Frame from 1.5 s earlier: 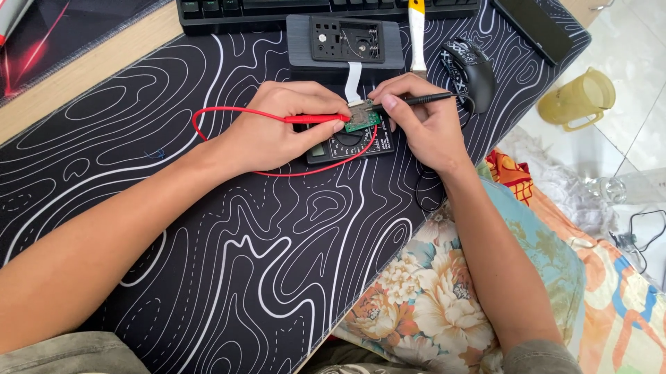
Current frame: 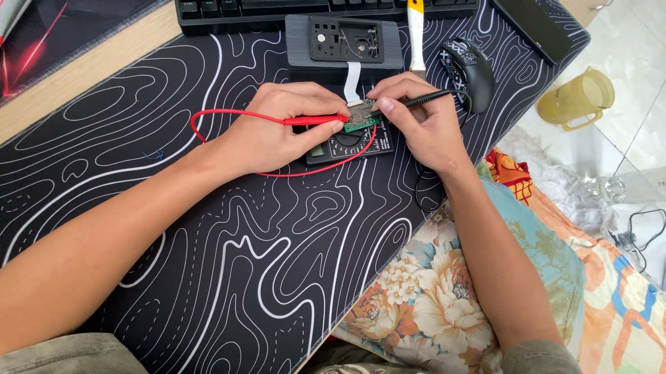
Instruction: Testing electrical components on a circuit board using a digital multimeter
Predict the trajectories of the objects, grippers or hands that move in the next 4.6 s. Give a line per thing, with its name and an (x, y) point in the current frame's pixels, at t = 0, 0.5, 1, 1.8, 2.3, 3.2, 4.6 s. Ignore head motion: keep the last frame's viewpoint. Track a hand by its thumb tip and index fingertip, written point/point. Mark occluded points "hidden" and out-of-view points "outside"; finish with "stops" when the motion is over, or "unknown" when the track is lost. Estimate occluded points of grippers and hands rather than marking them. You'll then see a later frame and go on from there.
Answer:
right hand: (380, 98)/(373, 109) (385, 92)/(375, 105) (383, 92)/(376, 102) outside outside (382, 104)/(385, 100) (384, 108)/(384, 104)

